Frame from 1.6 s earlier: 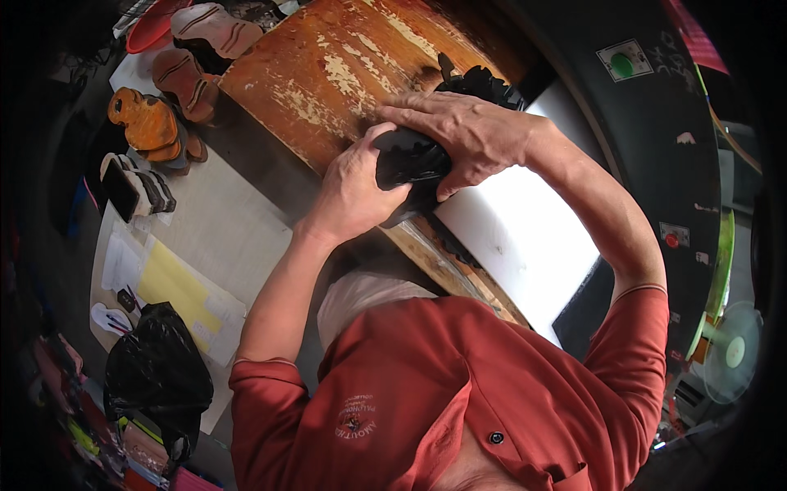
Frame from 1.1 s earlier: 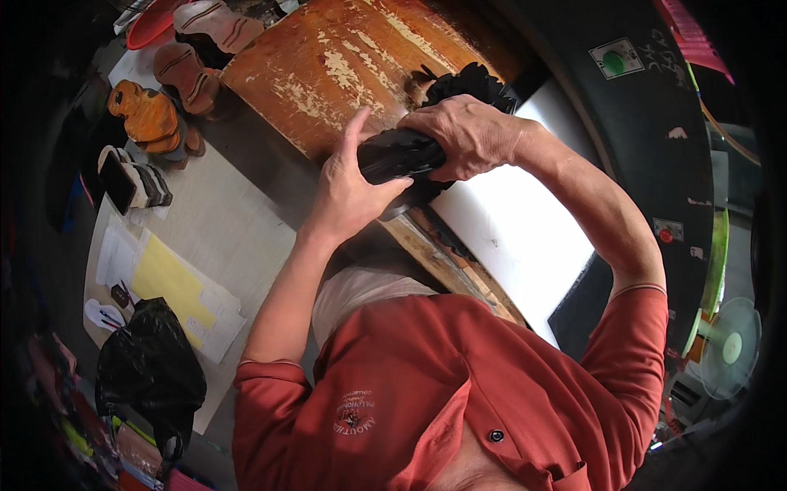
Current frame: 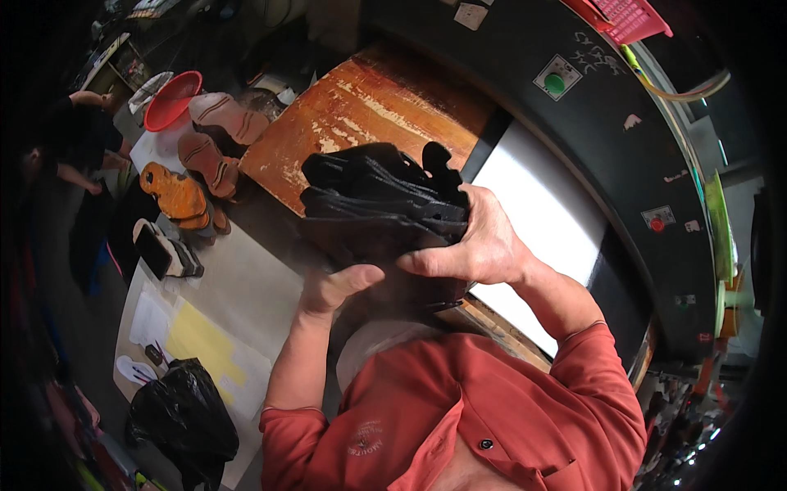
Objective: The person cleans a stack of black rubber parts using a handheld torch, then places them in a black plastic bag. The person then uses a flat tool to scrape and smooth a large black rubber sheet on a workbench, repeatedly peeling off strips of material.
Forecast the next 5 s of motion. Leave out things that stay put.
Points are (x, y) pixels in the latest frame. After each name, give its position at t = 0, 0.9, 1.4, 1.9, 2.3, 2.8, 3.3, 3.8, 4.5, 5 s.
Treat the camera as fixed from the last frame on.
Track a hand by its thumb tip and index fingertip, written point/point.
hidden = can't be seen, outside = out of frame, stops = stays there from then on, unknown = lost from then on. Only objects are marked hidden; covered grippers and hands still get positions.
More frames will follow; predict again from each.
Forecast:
stack of black rubber cut-outs: (384, 218) (385, 221) (395, 228) (346, 233) (300, 243) (268, 262) (330, 387) (299, 449) (301, 461) (315, 449)
green air gun with long metal nozzle: (631, 56) (631, 56) (631, 56) (628, 55) (661, 74) (561, 279) (542, 283) (500, 341) (466, 369) (473, 367)
left hand: (376, 272)/(374, 216) (359, 260)/(364, 214) (346, 233)/(371, 202) (289, 222)/(315, 194) (216, 251)/(239, 210) (209, 278)/(220, 242) (272, 401)/(271, 367) (224, 428)/(222, 432) (248, 462)/(242, 447) (279, 460)/(286, 433)
right hand: (412, 263)/(401, 220) (440, 163)/(410, 183) (419, 181)/(390, 185) (625, 78)/(625, 67) (656, 88)/(663, 89) (558, 310)/(557, 296) (545, 313)/(542, 295) (514, 349)/(503, 335) (479, 380)/(473, 366) (482, 388)/(476, 372)

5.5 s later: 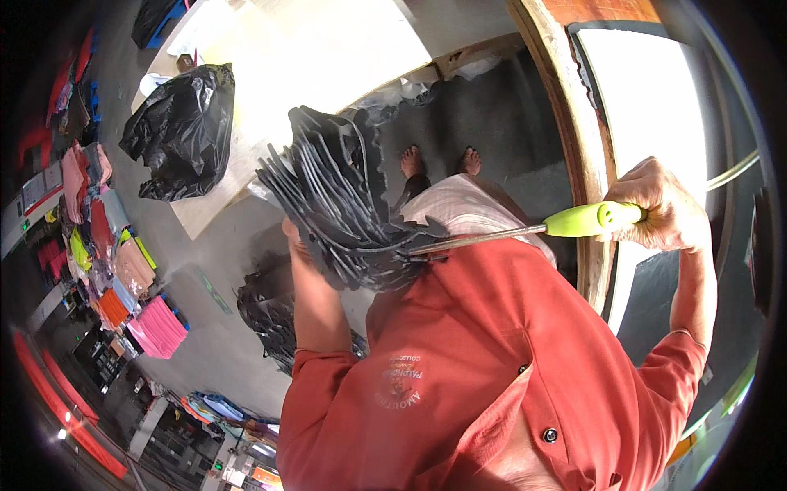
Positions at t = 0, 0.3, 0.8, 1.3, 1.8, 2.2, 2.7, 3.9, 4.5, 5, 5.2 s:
stack of black rubber cut-outs: (344, 203) (362, 207) (378, 221) (388, 222) (321, 192) (251, 177) (284, 158) (426, 222) (429, 230) stops
green air gun with long metal nozzle: (588, 220) (609, 160) (586, 204) (605, 175) (603, 156) (599, 136) (580, 160) (597, 118) (586, 131) (592, 120) (600, 123)
left hand: (302, 205)/(340, 182) (304, 207)/(340, 185) (312, 220)/(347, 199) (344, 239)/(357, 207) (295, 217)/(323, 171) (234, 201)/(258, 122) (240, 195)/(269, 97) (394, 260)/(429, 159) (390, 268)/(426, 199) (401, 268)/(445, 176) (394, 263)/(426, 203)
right hand: (603, 240)/(606, 215) (606, 197)/(606, 178) (603, 215)/(600, 190) (609, 198)/(607, 182) (611, 177)/(596, 155) (585, 171)/(582, 144) (590, 179)/(594, 162) (622, 151)/(624, 136) (620, 156)/(616, 145) (620, 160)/(620, 151) (624, 160)/(624, 151)

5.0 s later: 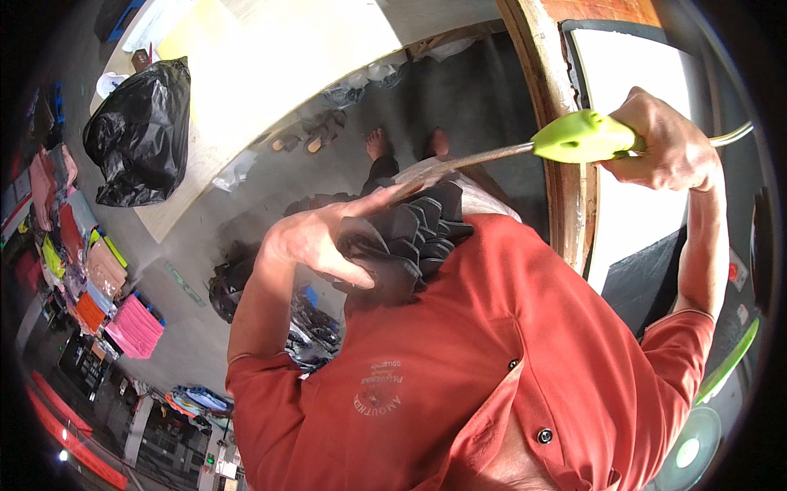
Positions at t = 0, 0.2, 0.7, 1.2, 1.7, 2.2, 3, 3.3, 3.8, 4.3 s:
stack of black rubber cut-outs: (400, 239) (396, 237) (278, 168) (227, 163) (226, 185) (359, 43) (459, 74) (440, 71) (432, 71) (418, 58)
green air gun with long metal nozzle: (582, 137) (591, 142) (561, 175) (596, 151) (578, 156) (653, 29) stops
left hand: (371, 282)/(415, 184) (364, 274)/(395, 208) (211, 193)/(229, 132) (141, 174)/(137, 100) (148, 225)/(141, 100) (346, 53)/(322, 15) (437, 15)/outside (416, 15)/outside (404, 65)/(423, 28) (350, 72)/(386, 22)
right hand: (605, 176)/(605, 165) (609, 176)/(610, 165) (579, 181)/(576, 172) (591, 171)/(588, 168) (584, 171)/(585, 157) (588, 135)/(638, 68) (503, 78)/(443, 34) (488, 74)/(442, 44) (468, 33)/(429, 47) outside

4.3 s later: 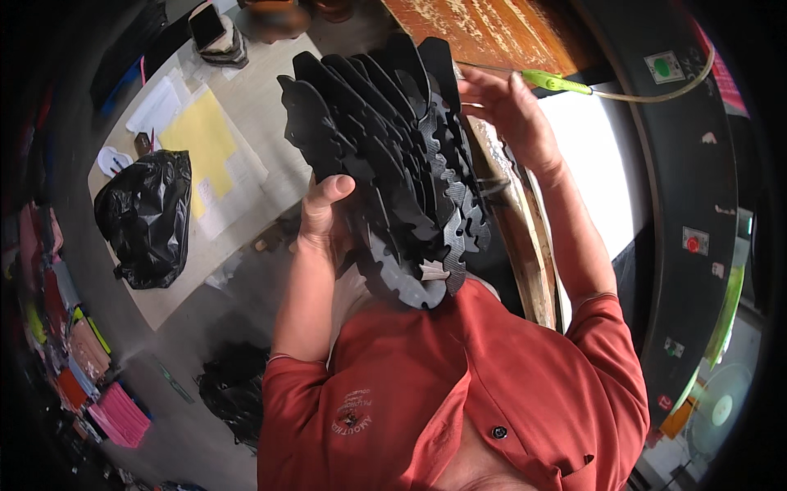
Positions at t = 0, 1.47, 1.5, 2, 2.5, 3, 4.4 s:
stack of black rubber cut-outs: (391, 166) (287, 221) (292, 219) (282, 239) (265, 253) (270, 269) (245, 263)
green air gun with long metal nozzle: (550, 81) (529, 252) (529, 244) (531, 219) (493, 268) (521, 194) (487, 227)
left hand: (347, 181)/(365, 137) (236, 242)/(260, 199) (237, 244)/(260, 201) (223, 260)/(247, 216) (206, 279)/(229, 241) (234, 271)/(268, 256) (213, 261)/(233, 231)
right hand: (510, 77)/(462, 75) (530, 226)/(533, 207) (528, 227)/(532, 208) (511, 246)/(514, 222) (497, 256)/(501, 236) (502, 228)/(495, 204) (487, 250)/(489, 229)

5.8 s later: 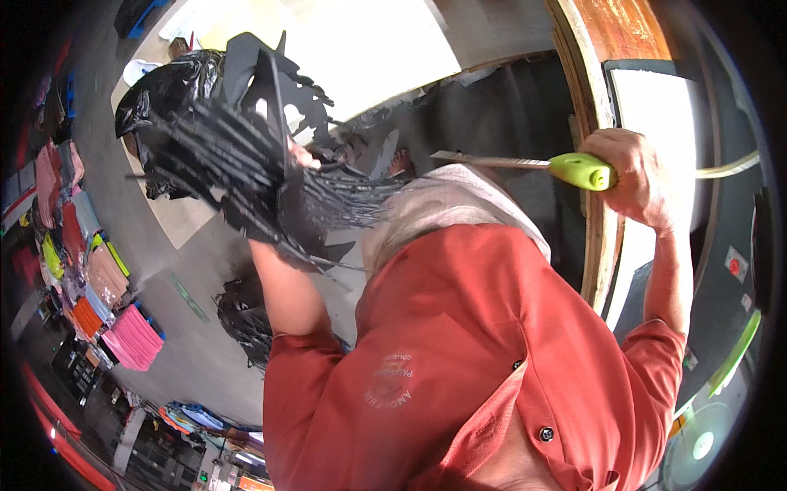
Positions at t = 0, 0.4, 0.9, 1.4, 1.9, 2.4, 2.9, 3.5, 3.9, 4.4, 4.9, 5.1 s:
stack of black rubber cut-outs: (264, 160) (239, 161) (300, 61) (316, 42) (270, 86) (251, 96) (239, 101) (220, 114) (210, 139) (170, 195) (171, 197) (180, 189)
green air gun with long metal nozzle: (582, 171) (641, 14) stops
black plastic bag: (166, 98) (166, 98) (166, 98) (166, 98) (166, 98) (166, 98) (182, 118) (176, 129) (157, 131) (158, 104) (165, 100) (149, 100)
left hand: (228, 160)/(253, 119) (207, 141)/(235, 144) (234, 64)/(287, 24) (277, 38)/(283, 29) (240, 65)/(245, 60) (184, 83)/(208, 77) (162, 135)/(152, 143) (221, 140)/(228, 137) (142, 150)/(116, 139) (143, 85)/(153, 63) (172, 93)/(181, 53) (150, 102)/(163, 61)
right hand: (597, 163)/(597, 151) (612, 71)/(617, 27) outside/(317, 30) (327, 11)/(309, 33) (269, 104)/(271, 91) (266, 102)/(260, 107) (255, 101)/(247, 117) (239, 133)/(220, 124) (219, 165)/(215, 136) (168, 203)/(180, 184) (162, 202)/(173, 192) (168, 184)/(180, 181)

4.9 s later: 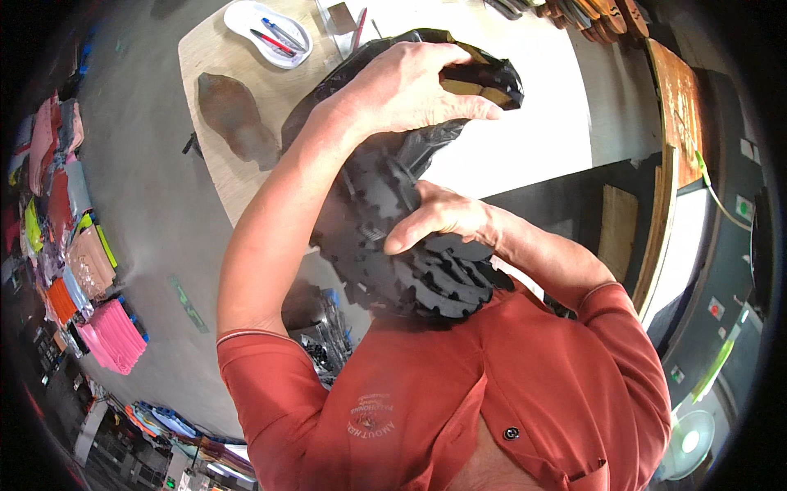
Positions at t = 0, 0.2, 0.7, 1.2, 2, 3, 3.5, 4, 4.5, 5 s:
stack of black rubber cut-outs: (400, 233) (411, 225) (446, 207) (419, 185) (392, 162) (357, 156) (359, 154) (351, 156) (352, 146) (352, 146)
black plastic bag: (412, 98) (421, 91) (392, 118) (375, 128) (387, 107) (363, 118) (364, 124) (346, 142) (369, 138) (352, 145)
left hand: (483, 116)/(468, 60) (496, 121)/(473, 61) (343, 141)/(333, 131) (344, 256)/(335, 257) (333, 143)/(327, 140) (331, 217)/(311, 212) (319, 215)/(331, 213) (267, 226)/(280, 215) (318, 221)/(331, 224) (261, 232)/(273, 234)
right hand: (400, 240)/(379, 221) (406, 217)/(391, 210) (456, 176)/(439, 181) (438, 133)/(433, 133) (407, 128)/(398, 127) (377, 91)/(375, 96) (382, 78)/(375, 86) (375, 84)/(371, 73) (385, 177)/(380, 159) (406, 190)/(405, 177)

